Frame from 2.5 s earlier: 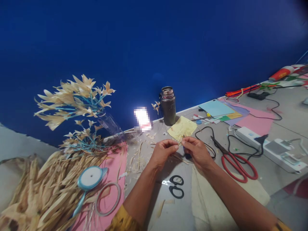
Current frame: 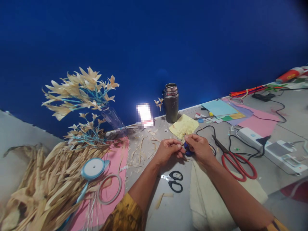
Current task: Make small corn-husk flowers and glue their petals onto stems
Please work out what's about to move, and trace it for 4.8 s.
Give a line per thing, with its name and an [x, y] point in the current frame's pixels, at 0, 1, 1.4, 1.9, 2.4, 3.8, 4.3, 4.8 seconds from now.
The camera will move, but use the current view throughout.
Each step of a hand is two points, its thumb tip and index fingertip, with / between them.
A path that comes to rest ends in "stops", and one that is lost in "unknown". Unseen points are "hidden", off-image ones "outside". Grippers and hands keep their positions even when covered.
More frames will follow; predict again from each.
small corn-husk flower: [183, 146] [181, 143] [181, 144] [172, 141] [147, 152] [138, 146] [147, 149] [153, 149]
small corn-husk petal: hidden hidden hidden hidden hidden [156, 140] [159, 153] [160, 153]
left hand: [184, 146]/[182, 146] [180, 142]/[179, 144] [181, 142]/[180, 144] [172, 142]/[170, 142] [148, 158]/[147, 160] [140, 151]/[140, 153] [150, 154]/[149, 155] [157, 154]/[155, 155]
right hand: [184, 136]/[187, 143] [184, 140]/[184, 142] [185, 139]/[184, 141] [184, 139]/[183, 141] [169, 146]/[169, 149] [157, 137]/[158, 141] [160, 150]/[161, 152] [159, 153]/[161, 153]

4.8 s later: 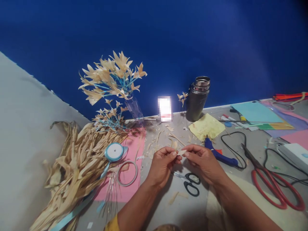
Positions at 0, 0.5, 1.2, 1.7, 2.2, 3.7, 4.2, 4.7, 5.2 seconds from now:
blue hot glue gun: [215, 153] [215, 153] [215, 153] [211, 152] [227, 143] [210, 148] [210, 148] [208, 148] [211, 148]
small corn-husk flower: [175, 147] [178, 149] [181, 152] [190, 121] [193, 122] stops
left hand: [179, 153]/[176, 154] [181, 155]/[177, 154] [183, 154]/[180, 154] [193, 123]/[190, 125] [196, 124]/[193, 125] stops
right hand: [182, 153]/[182, 152] [181, 153]/[183, 154] [182, 156]/[183, 156] [218, 157]/[214, 149] [222, 149]/[217, 143] [214, 154]/[209, 145] [215, 154]/[209, 146] [214, 155]/[208, 147] [215, 154]/[210, 147]

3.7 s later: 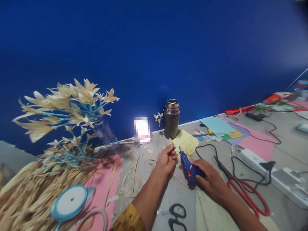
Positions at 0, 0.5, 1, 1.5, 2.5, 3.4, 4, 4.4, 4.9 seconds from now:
blue hot glue gun: [190, 169] [190, 169] [188, 170] [191, 169] [196, 175] stops
small corn-husk flower: [171, 142] [172, 143] [172, 143] [171, 142] [189, 153] stops
left hand: [174, 144]/[172, 146] [175, 145]/[173, 146] [175, 145]/[173, 147] [175, 144]/[172, 146] [189, 153]/[189, 154] [189, 152]/[186, 152] [190, 154]/[189, 153] [189, 155]/[190, 154] [190, 155]/[187, 150]
right hand: [195, 174]/[189, 165] [195, 174]/[189, 166] [195, 175]/[189, 167] [196, 174]/[191, 166] [192, 155]/[195, 157] [194, 150]/[195, 152] [196, 148]/[198, 151] [195, 150]/[197, 151] [193, 152]/[195, 152]

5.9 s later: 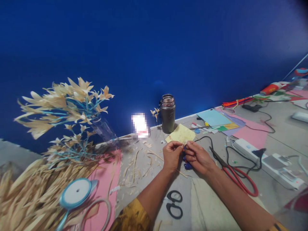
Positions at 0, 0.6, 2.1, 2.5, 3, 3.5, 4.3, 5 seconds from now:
small corn-husk flower: [185, 144] [185, 145] [184, 146] [184, 147] [185, 146] [188, 150] [188, 152] [186, 149]
right hand: [187, 143]/[189, 146] [187, 142]/[189, 145] [183, 148]/[186, 146] [187, 146]/[187, 148] [185, 147]/[189, 143] [188, 146]/[188, 149] stops

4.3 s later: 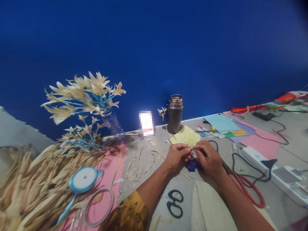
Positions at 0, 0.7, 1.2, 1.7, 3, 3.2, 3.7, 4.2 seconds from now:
small corn-husk flower: [193, 153] [191, 150] [192, 149] [194, 149] [190, 150] [191, 151] [189, 146] [185, 147]
left hand: [193, 149]/[191, 150] [191, 146]/[191, 150] [191, 147]/[191, 154] [192, 149]/[191, 148] [193, 152]/[190, 149] [193, 151]/[190, 149] [191, 147]/[189, 146] [186, 146]/[185, 151]
right hand: [196, 148]/[194, 151] [194, 149]/[194, 144] [193, 149]/[192, 149] [194, 148]/[194, 150] [194, 150]/[192, 152] [195, 150]/[192, 151] [194, 148]/[188, 148] [200, 147]/[197, 152]

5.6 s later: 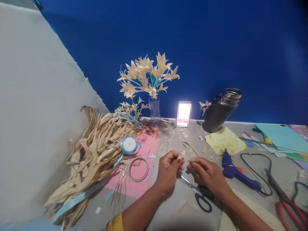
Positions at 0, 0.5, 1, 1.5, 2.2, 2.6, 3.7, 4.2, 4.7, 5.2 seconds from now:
small corn-husk flower: [182, 155] [183, 156] [182, 156] [179, 154] [190, 163] [187, 164] [182, 162] [195, 171] [187, 161] [168, 153]
left hand: [184, 156]/[181, 161] [183, 157]/[182, 163] [186, 159]/[181, 159] [181, 155]/[177, 157] [189, 164]/[187, 169] [192, 166]/[185, 166] [184, 157]/[182, 173] [195, 172]/[194, 173] [189, 165]/[185, 166] [168, 155]/[164, 159]
right hand: [191, 162]/[189, 167] [190, 168]/[186, 164] [196, 161]/[195, 164] [210, 156]/[204, 155] [201, 160]/[196, 160] [199, 163]/[197, 161] [202, 164]/[206, 171] [201, 162]/[200, 171] [199, 162]/[194, 158] [191, 136]/[189, 137]

